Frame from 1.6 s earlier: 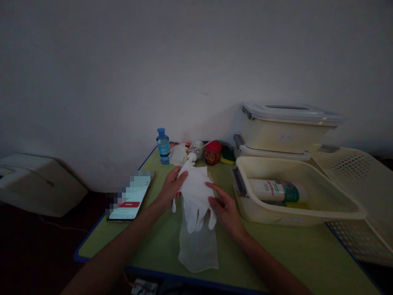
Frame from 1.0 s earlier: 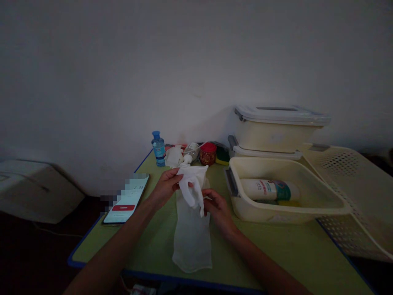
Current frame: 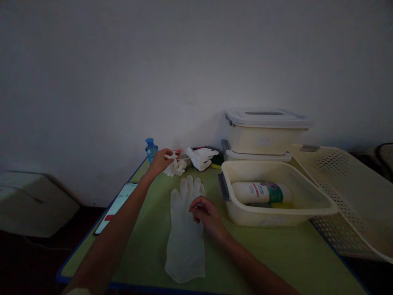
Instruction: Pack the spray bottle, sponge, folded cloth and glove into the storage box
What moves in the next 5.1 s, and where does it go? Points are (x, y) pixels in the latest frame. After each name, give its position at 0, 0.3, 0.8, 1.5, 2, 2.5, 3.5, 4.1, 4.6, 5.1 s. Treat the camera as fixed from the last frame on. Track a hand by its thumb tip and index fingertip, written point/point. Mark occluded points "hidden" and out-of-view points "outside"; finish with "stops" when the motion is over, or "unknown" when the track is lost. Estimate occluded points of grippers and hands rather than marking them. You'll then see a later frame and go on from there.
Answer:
white fabric glove: (200, 157) (200, 157) (200, 157) (206, 177) (209, 172) (211, 173) hidden hidden (204, 182) (204, 182)
translucent latex glove: (173, 163) (169, 160) (167, 154) (159, 153) (166, 161) (168, 163) (174, 169) (182, 172) (173, 167) (180, 167)
left hand: (175, 158)/(173, 155) (173, 168)/(169, 167) (163, 148)/(161, 148) (146, 135)/(145, 137) (156, 139)/(154, 141) unknown
right hand: (191, 209)/(193, 208) (190, 211)/(191, 210) (190, 211)/(190, 209) (202, 193)/(199, 180) (199, 184)/(206, 180) (196, 185)/(199, 176) (198, 138)/(215, 124) (196, 145)/(200, 139) (197, 136)/(199, 137) (196, 136)/(199, 125)

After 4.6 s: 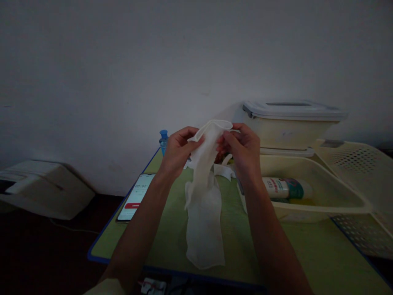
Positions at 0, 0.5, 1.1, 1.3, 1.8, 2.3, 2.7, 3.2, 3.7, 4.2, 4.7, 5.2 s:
translucent latex glove: (204, 160) (212, 160) (209, 162) (208, 161) (210, 164) (206, 170) (202, 173) (194, 193) (197, 155) (201, 212) stops
translucent latex glove: (204, 225) (204, 225) (204, 225) (204, 225) (204, 225) (204, 225) (204, 225) (204, 225) (204, 225) (204, 225) (204, 225) (205, 265)
left hand: (206, 140)/(203, 136) (204, 137)/(202, 129) (200, 129)/(194, 137) (197, 127)/(192, 136) (192, 127)/(186, 134) (189, 128)/(185, 135) (181, 127)/(181, 138) (179, 132)/(179, 139) (180, 143)/(182, 140) (186, 253)/(194, 250) (190, 264)/(197, 260) (190, 255)/(195, 261)
right hand: (223, 128)/(223, 129) (224, 128)/(224, 116) (221, 132)/(226, 121) (222, 132)/(229, 121) (223, 133)/(233, 121) (221, 136)/(229, 125) (221, 142)/(231, 120) (228, 142)/(231, 125) (235, 159)/(238, 137) (227, 255)/(218, 252) (226, 265)/(220, 261) (226, 261)/(224, 268)

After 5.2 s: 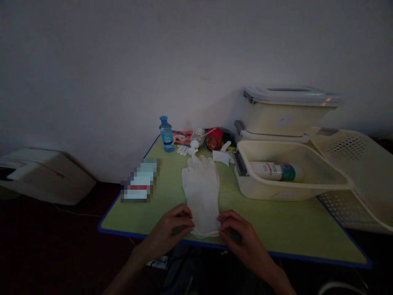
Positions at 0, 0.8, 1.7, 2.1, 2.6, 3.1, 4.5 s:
translucent latex glove: (202, 193) (202, 192) (201, 190) (201, 188) (201, 184) (202, 180) (205, 149)
translucent latex glove: (204, 235) (203, 233) (203, 224) (202, 220) (201, 207) (204, 199) (205, 156)
left hand: (192, 226)/(195, 231) (190, 227)/(197, 232) (191, 222)/(197, 226) (189, 219)/(193, 223) (188, 205)/(189, 205) (195, 202)/(194, 195) (192, 119)/(189, 116)
right hand: (223, 231)/(221, 236) (219, 240)/(212, 234) (217, 219)/(216, 228) (217, 216)/(216, 226) (213, 205)/(212, 211) (214, 199)/(215, 204) (222, 119)/(226, 120)

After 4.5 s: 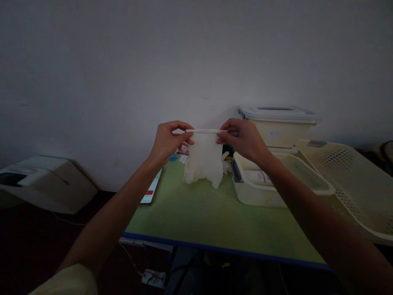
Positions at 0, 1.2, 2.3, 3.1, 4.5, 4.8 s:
translucent latex glove: (204, 157) (207, 164) (207, 166) (207, 161) (202, 199) (203, 201)
translucent latex glove: (204, 164) (207, 172) (207, 174) (207, 172) (203, 234) (205, 240)
left hand: (194, 133)/(192, 130) (197, 128)/(196, 124) (199, 127)/(195, 126) (189, 115)/(187, 109) (189, 231)/(196, 234) (190, 238)/(197, 240)
right hand: (218, 133)/(221, 134) (224, 132)/(233, 131) (226, 134)/(232, 134) (232, 121)/(236, 120) (223, 230)/(216, 229) (223, 237)/(218, 237)

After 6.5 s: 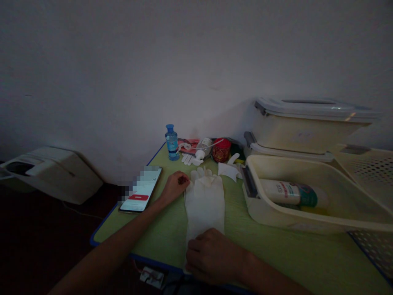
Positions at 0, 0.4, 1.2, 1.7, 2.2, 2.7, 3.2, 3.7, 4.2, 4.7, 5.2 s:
left hand: (188, 182)/(188, 182) (186, 180)/(187, 179) (186, 181)/(188, 179) (187, 182)/(190, 184) (198, 178)/(201, 172) (196, 177)/(198, 177) (191, 174)/(195, 168) (191, 170)/(193, 167) (191, 171)/(194, 172) (191, 170)/(192, 170) (204, 181)/(205, 183)

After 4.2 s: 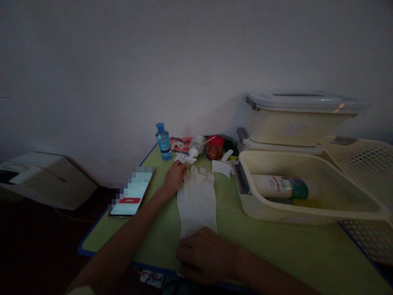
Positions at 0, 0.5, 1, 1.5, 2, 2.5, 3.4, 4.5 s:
left hand: (184, 170)/(188, 171) (184, 168)/(186, 168) (198, 179)/(199, 182) (199, 183)/(201, 179) (201, 188)/(205, 172) (208, 176)/(212, 176) (207, 173)/(211, 173) (209, 172)/(211, 175)

